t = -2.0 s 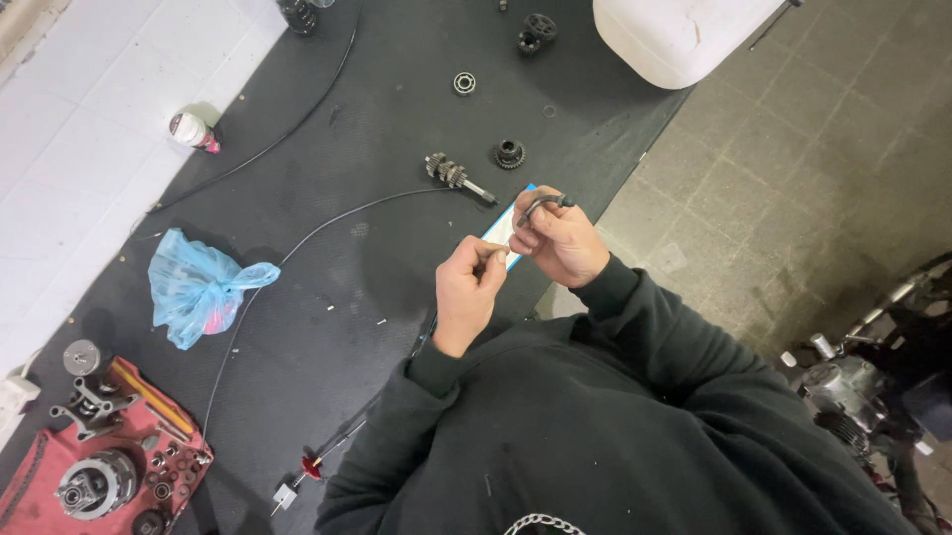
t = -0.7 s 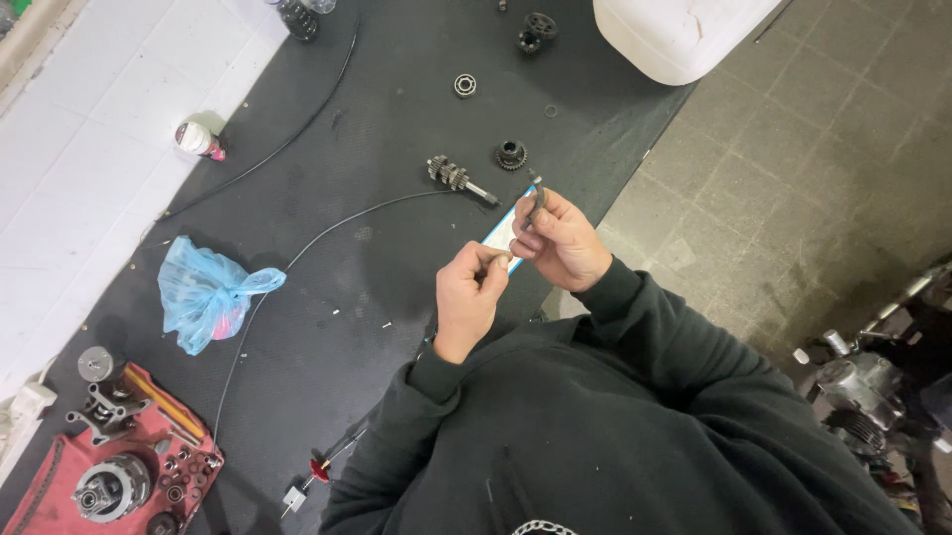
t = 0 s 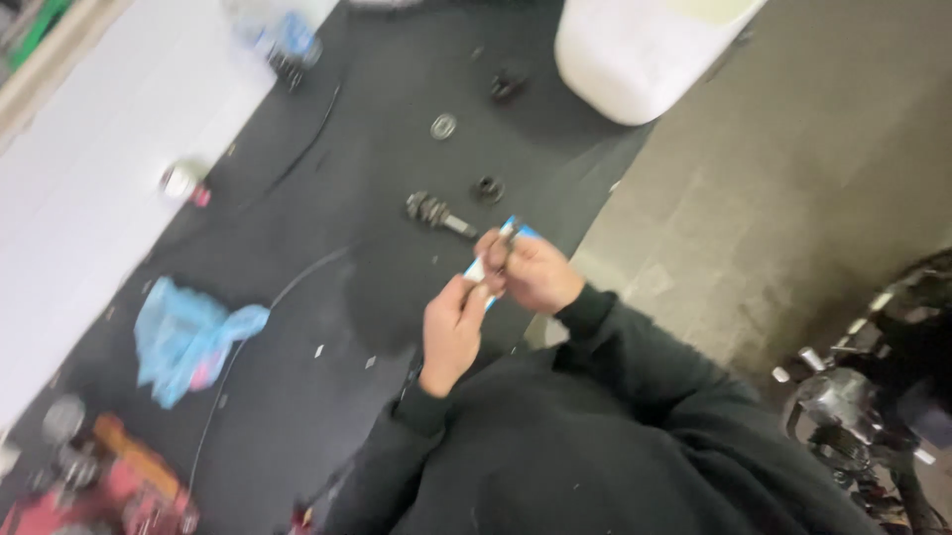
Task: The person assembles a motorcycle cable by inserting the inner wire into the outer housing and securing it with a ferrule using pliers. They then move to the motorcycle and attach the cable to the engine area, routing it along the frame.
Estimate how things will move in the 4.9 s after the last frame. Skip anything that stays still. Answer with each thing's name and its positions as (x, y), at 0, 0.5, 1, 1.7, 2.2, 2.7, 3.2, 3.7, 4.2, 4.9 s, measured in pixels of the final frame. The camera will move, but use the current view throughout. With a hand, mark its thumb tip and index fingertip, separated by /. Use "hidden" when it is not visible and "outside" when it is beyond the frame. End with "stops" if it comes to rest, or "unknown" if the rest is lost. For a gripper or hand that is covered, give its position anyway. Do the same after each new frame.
black control cable with inner wire, red cap and metal slide: (412, 379) (461, 295) (473, 296) (475, 311) (439, 317) (435, 310) (377, 356) (369, 371) (359, 409) (354, 427)
curved metal cable guide fitting: (506, 236) (511, 247) (517, 247) (555, 191) (563, 100) (563, 100) (564, 99) (456, 261) (440, 305) (419, 337)
left hand: (483, 287)/(489, 289) (475, 290)/(472, 287) (490, 291)/(489, 288) (497, 304)/(496, 306) (419, 297)/(417, 296) (419, 309)/(420, 297) (367, 283)/(366, 270) (382, 329)/(377, 321) (382, 369)/(374, 362) (395, 382)/(389, 379)
right hand: (511, 254)/(499, 265) (505, 261)/(508, 252) (520, 255)/(502, 260) (511, 271)/(494, 275) (596, 222)/(600, 213) (553, 111)/(569, 86) (569, 103)/(565, 89) (473, 250)/(458, 250) (461, 289)/(446, 289) (436, 330)/(428, 322)

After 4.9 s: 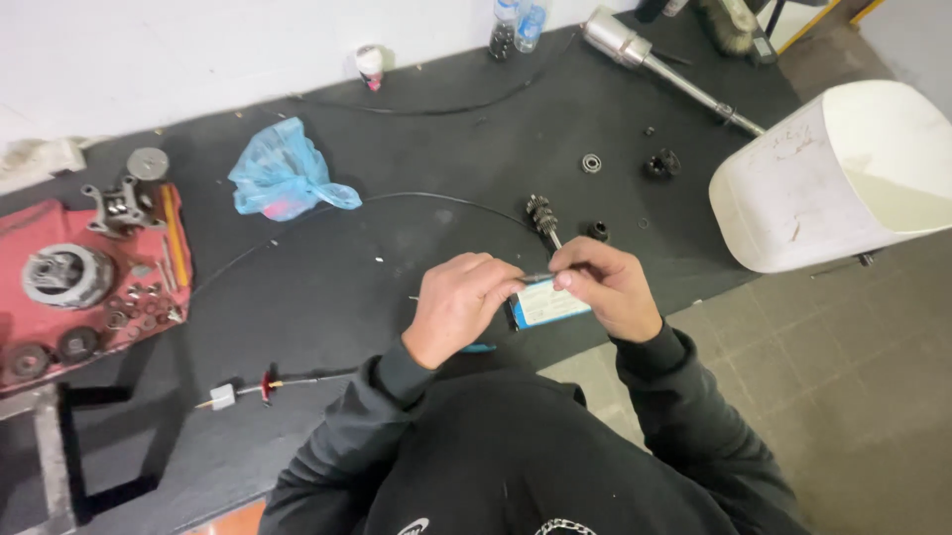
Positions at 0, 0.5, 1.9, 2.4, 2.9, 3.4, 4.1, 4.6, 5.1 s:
black control cable with inner wire, red cap and metal slide: (461, 302) (485, 295) (490, 285) (482, 279) (457, 320) (433, 349) (443, 350) (434, 344) (439, 340)
curved metal cable guide fitting: (546, 276) (539, 271) (532, 280) (521, 306) (529, 323) (524, 322) (535, 319) (523, 291) (529, 280)
left hand: (520, 291)/(518, 284) (515, 293)/(507, 275) (509, 282)/(505, 274) (508, 309)/(497, 301) (518, 319)/(510, 312) (511, 316)/(503, 312) (519, 320)/(512, 312) (517, 295)/(507, 293) (514, 296)/(510, 282)
right hand: (563, 281)/(558, 272) (557, 271)/(550, 266) (547, 278)/(545, 278) (520, 322)/(520, 314) (527, 335)/(533, 323) (524, 333)/(526, 326) (527, 329)/(544, 317) (512, 300)/(520, 282) (538, 278)/(532, 281)

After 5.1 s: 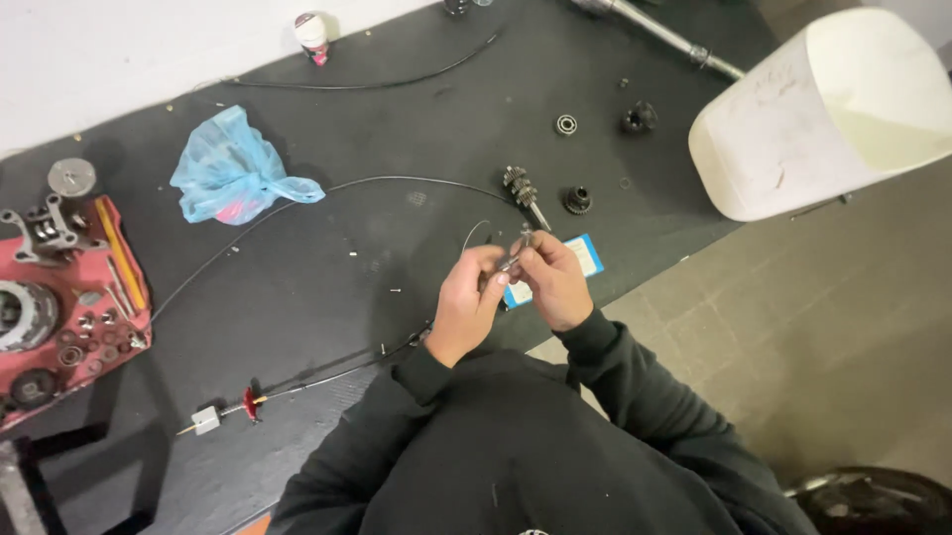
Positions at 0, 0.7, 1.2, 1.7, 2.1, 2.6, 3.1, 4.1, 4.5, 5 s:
black control cable with inner wire, red cap and metal slide: (427, 330) (436, 346) (465, 348) (501, 342) (516, 354) (583, 279) (537, 275) (474, 313) (472, 290) (469, 263)
curved metal cable guide fitting: (516, 254) (534, 266) (560, 251) (564, 258) (583, 259) (608, 256) (572, 256) stops
left hand: (503, 274)/(498, 260) (517, 288)/(511, 287) (541, 281)/(538, 288) (579, 284)/(558, 244) (589, 267)/(583, 247) (613, 268)/(594, 274) (569, 259)/(559, 280) (546, 266)/(546, 271) stops
right hand: (525, 251)/(519, 254) (540, 262)/(528, 264) (559, 262)/(548, 263) (573, 273)/(564, 267) (608, 243)/(600, 240) (772, 148)/(764, 160) (852, 154)/(832, 152) (589, 252)/(590, 241) (589, 260)/(591, 250) (579, 255)/(581, 255)

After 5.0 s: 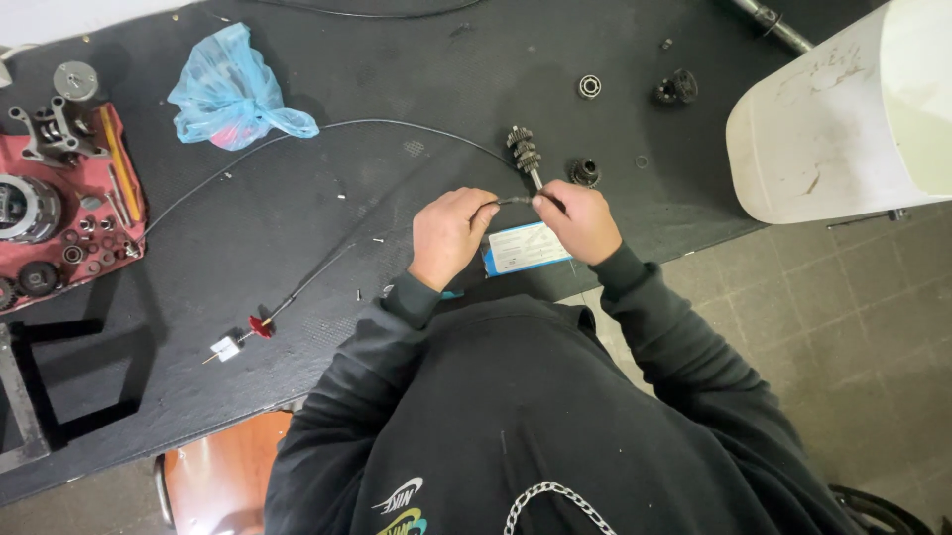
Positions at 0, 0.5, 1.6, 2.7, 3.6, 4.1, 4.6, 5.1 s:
black control cable with inner wire, red cap and metal slide: (409, 190) (408, 185) (419, 176) (493, 207) (494, 204) (492, 210) (464, 187) (437, 219)
curved metal cable guide fitting: (521, 199) (520, 203) (523, 200) (518, 203) (517, 201) (513, 206) (554, 207) (547, 209)
left hand: (496, 207)/(492, 204) (503, 210)/(493, 203) (501, 209)/(493, 199) (501, 212)/(488, 190) (501, 208)/(496, 197) (501, 215)/(492, 199) (522, 210)/(519, 182) (522, 219)/(511, 198)
right hand: (536, 201)/(540, 202) (527, 204)/(533, 202) (521, 204)/(527, 201) (516, 208)/(524, 203) (516, 211)/(522, 206) (517, 214)/(523, 206) (546, 211)/(551, 206) (544, 212)/(548, 208)

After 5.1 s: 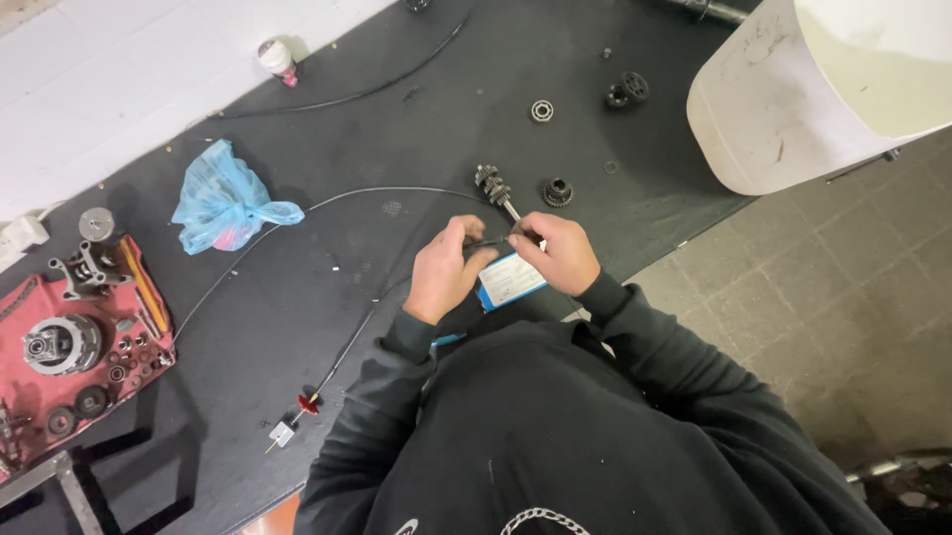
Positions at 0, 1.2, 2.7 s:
black control cable with inner wire, red cap and metal slide: (409, 275) (374, 361) (374, 361)
curved metal cable guide fitting: (515, 238) (466, 247) hidden
left hand: (493, 253)/(478, 237) (392, 447)/(390, 438) outside
right hand: (513, 241)/(517, 236) (473, 252)/(471, 242) outside

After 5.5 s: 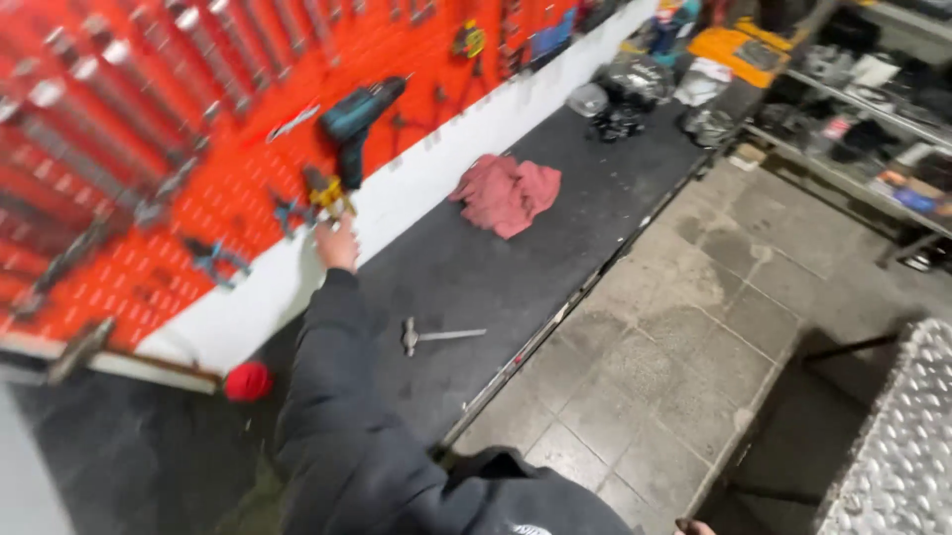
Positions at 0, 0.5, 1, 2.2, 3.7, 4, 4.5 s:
yellow-handled pliers: (327, 198) (411, 101) (690, 460) hidden hidden hidden hidden
left hand: (344, 208)/(339, 213) (529, 139)/(518, 143) (666, 481)/(674, 480) outside unknown

